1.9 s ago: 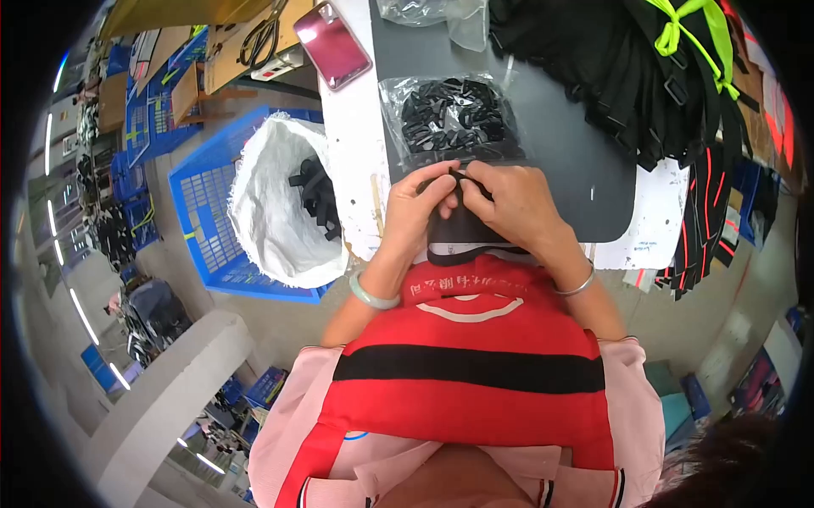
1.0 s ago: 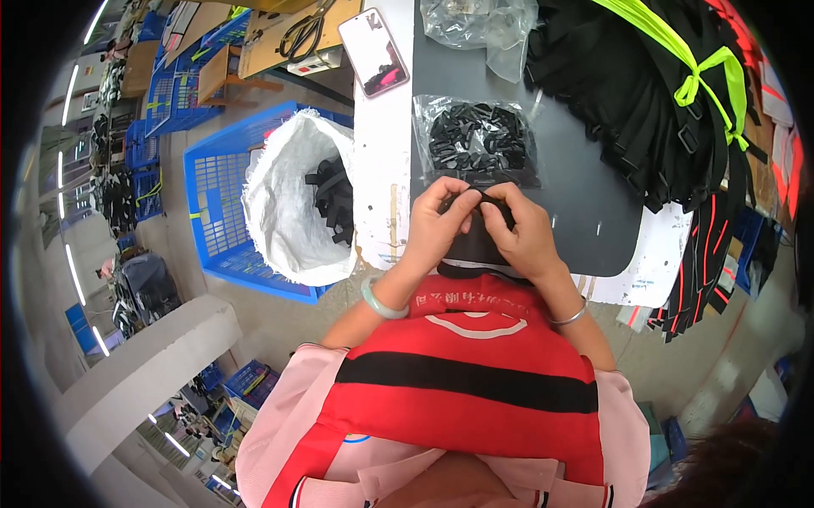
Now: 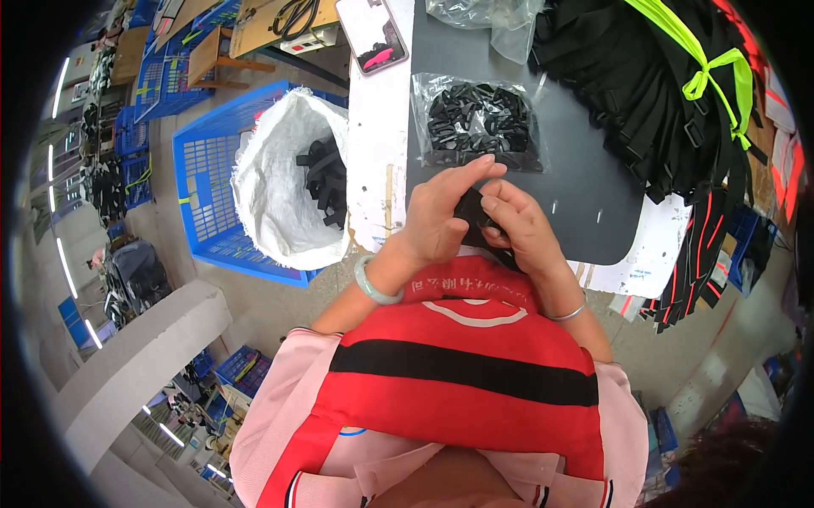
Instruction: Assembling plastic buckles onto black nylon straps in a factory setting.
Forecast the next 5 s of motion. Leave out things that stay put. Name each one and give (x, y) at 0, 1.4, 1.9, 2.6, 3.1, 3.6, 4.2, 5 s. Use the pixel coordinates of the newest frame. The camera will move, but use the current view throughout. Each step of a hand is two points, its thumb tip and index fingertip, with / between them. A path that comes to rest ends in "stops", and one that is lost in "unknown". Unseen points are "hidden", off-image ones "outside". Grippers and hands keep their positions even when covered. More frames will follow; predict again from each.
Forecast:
black nylon strap: (473, 222) (519, 186) (507, 243) (488, 240) (477, 241) (356, 215) (325, 169) hidden
left hand: (461, 224)/(487, 157) (454, 221)/(452, 194) (464, 226)/(469, 196) (470, 250)/(481, 221) (479, 230)/(468, 224) (206, 217)/(220, 208) (332, 187)/(322, 184) (510, 185)/(511, 180)
right hand: (485, 200)/(482, 208) (695, 223)/(688, 195) (519, 214)/(510, 217) (498, 228)/(505, 233) (488, 190)/(481, 203) (468, 239)/(478, 215) (587, 103)/(588, 79) (554, 147)/(527, 134)

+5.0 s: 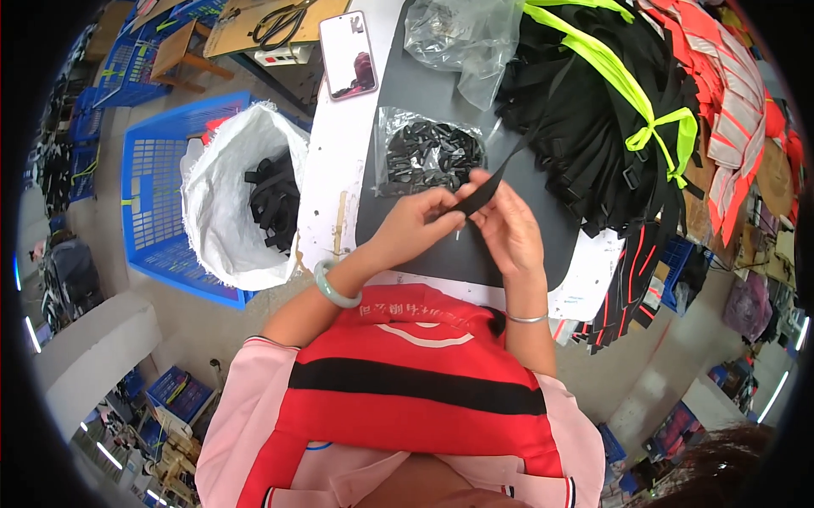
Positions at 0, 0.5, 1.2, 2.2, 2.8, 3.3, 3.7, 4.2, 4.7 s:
black nylon strap: (499, 175) (446, 229) (456, 204) (423, 267) (420, 273) (418, 271) (421, 271) (419, 264) (412, 243)
small black plastic buckle: hidden hidden hidden (415, 215) (426, 228) (426, 226) (430, 231) (425, 227) hidden
left hand: (458, 219)/(459, 214) (285, 183)/(287, 186) (436, 175)/(437, 164) (411, 216)/(421, 207) (418, 234)/(422, 218) (416, 231)/(419, 214) (424, 231)/(422, 228) (422, 228)/(417, 225) (358, 203)/(426, 199)
right hand: (503, 187)/(479, 174) (638, 220)/(627, 224) (486, 216)/(488, 209) (449, 225)/(458, 225) (449, 239)/(461, 240) (442, 245)/(452, 245) (443, 240)/(447, 234) (441, 241)/(447, 236) (428, 241)/(423, 254)

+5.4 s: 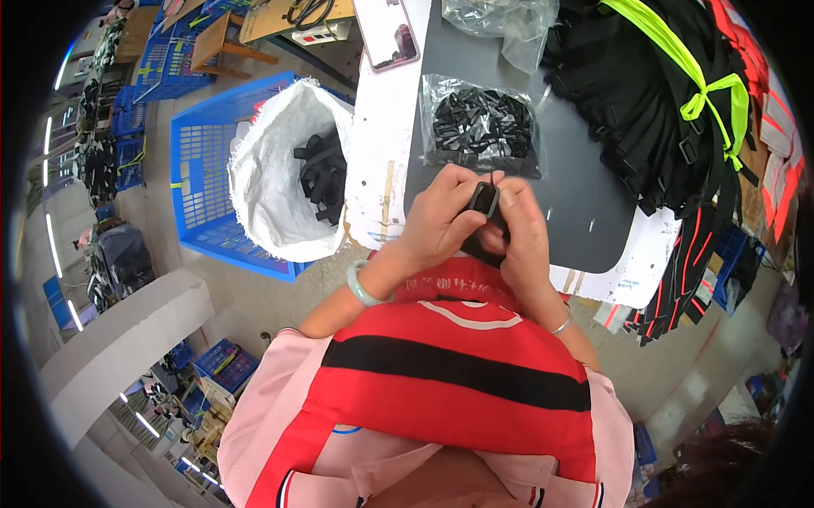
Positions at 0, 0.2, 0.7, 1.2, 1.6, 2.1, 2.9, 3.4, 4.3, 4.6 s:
black nylon strap: (483, 235) (487, 248) (512, 229) (488, 241) (465, 223) (271, 154) hidden hidden hidden hidden
black nylon strap: hidden hidden hidden hidden hidden hidden hidden (576, 145) (506, 233) (501, 232)
left hand: (489, 220)/(494, 177) (486, 232)/(494, 195) (474, 237)/(471, 205) (480, 253)/(482, 222) (451, 219)/(448, 231) (150, 224)/(161, 229) (510, 189)/(507, 178) (504, 164)/(528, 181) (474, 158)/(477, 146) (481, 158)/(479, 142)
right hand: (507, 197)/(495, 198) (502, 209)/(488, 198) (614, 189)/(607, 194) (495, 241)/(497, 235) (449, 236)/(454, 200) (550, 135)/(558, 109) (564, 38)/(569, 52) (550, 193)/(539, 184) (567, 195)/(557, 192) (540, 192)/(538, 193)

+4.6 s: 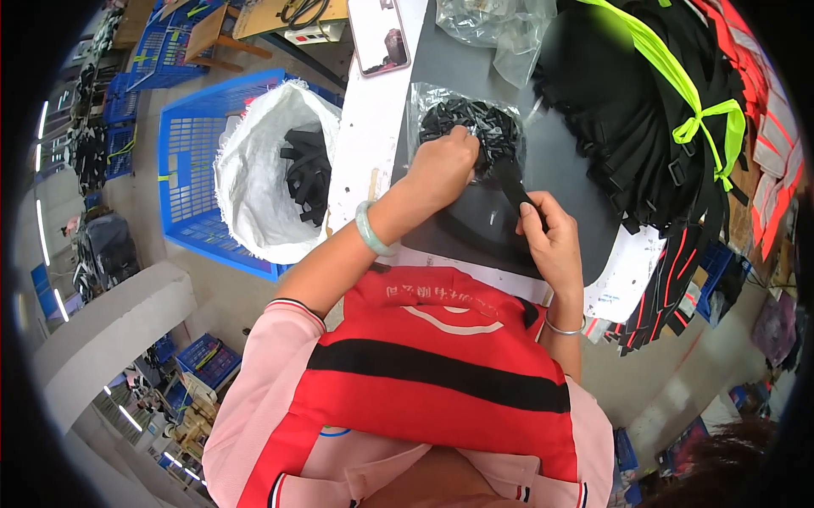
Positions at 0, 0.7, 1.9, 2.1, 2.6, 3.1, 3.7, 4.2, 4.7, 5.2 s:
black nylon strap: (483, 244) (466, 268) (458, 256) (461, 239) (459, 244) (470, 248) (533, 217) (476, 244) (459, 240) (413, 222)
small black plastic buckle: hidden (467, 165) (470, 189) (453, 177) hidden hidden hidden hidden hidden hidden
left hand: (467, 168)/(467, 152) (460, 166)/(458, 162) (468, 190)/(465, 189) (428, 150)/(464, 175) (432, 197)/(472, 168) (474, 224)/(481, 193) (440, 231)/(445, 201) (453, 254)/(457, 224) (459, 254)/(455, 226) (342, 198)/(362, 177)
right hand: (525, 207)/(523, 206) (502, 200)/(503, 201) (486, 206)/(493, 193) (492, 213)/(489, 223) (474, 204)/(464, 210) (502, 204)/(484, 195) (691, 244)/(689, 228) (495, 224)/(505, 238) (474, 237)/(479, 231) (442, 242)/(451, 212)

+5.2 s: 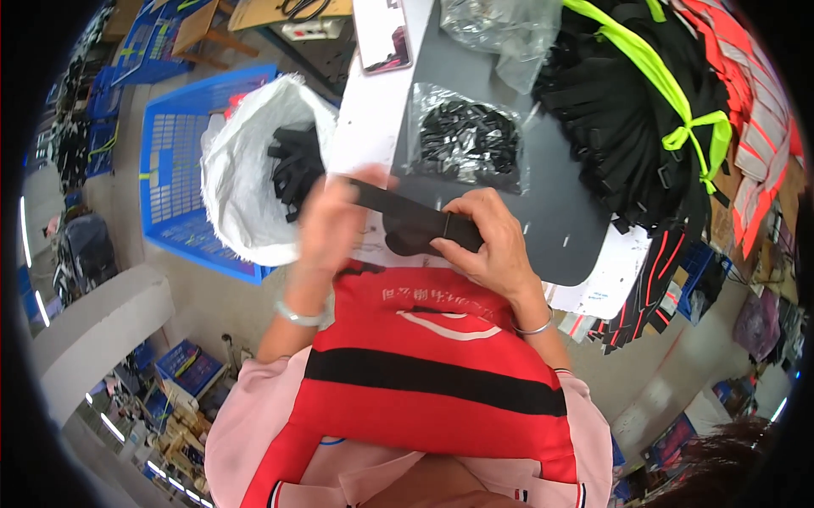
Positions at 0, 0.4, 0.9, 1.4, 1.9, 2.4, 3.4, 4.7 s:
black nylon strap: (417, 221) (240, 179) hidden hidden hidden hidden hidden hidden
black nylon strap: hidden hidden hidden (558, 141) (526, 161) (495, 206) (456, 232) (472, 232)
left hand: (345, 195)/(365, 174) (132, 210)/(145, 207) (423, 160)/(417, 150) (500, 168)/(504, 155) (441, 240)/(453, 245) (317, 150)/(321, 145) (469, 142)/(458, 147) (466, 182)/(462, 173)
right hand: (444, 242)/(455, 212) (539, 130)/(547, 108) (535, 111)/(549, 90) (521, 194)/(522, 170) (496, 202)/(472, 201) (660, 224)/(643, 211) (511, 180)/(518, 176) (497, 193)/(509, 202)

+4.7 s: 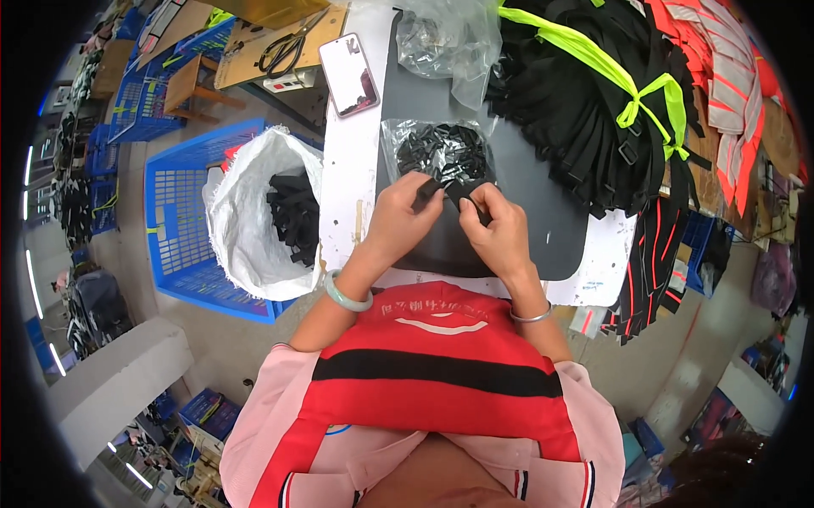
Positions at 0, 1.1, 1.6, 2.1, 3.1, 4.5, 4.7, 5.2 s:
black nylon strap: (452, 241) (446, 258) (445, 259) (445, 260) (438, 244) (453, 260) (455, 250) (479, 243)
small black plastic buckle: (445, 189) (441, 206) (440, 204) (448, 210) hidden hidden hidden hidden
left hand: (438, 197)/(434, 190) (437, 212)/(440, 200) (438, 214)/(439, 195) (444, 212)/(446, 198) (405, 177)/(434, 187) (462, 241)/(456, 197) (447, 257)/(449, 218) (441, 258)/(445, 222)
right hand: (467, 201)/(479, 208) (455, 215)/(464, 216) (455, 212)/(459, 209) (462, 217)/(463, 216) (461, 230)/(461, 238) (458, 215)/(448, 209) (483, 223)/(471, 223) (553, 198)/(553, 210)

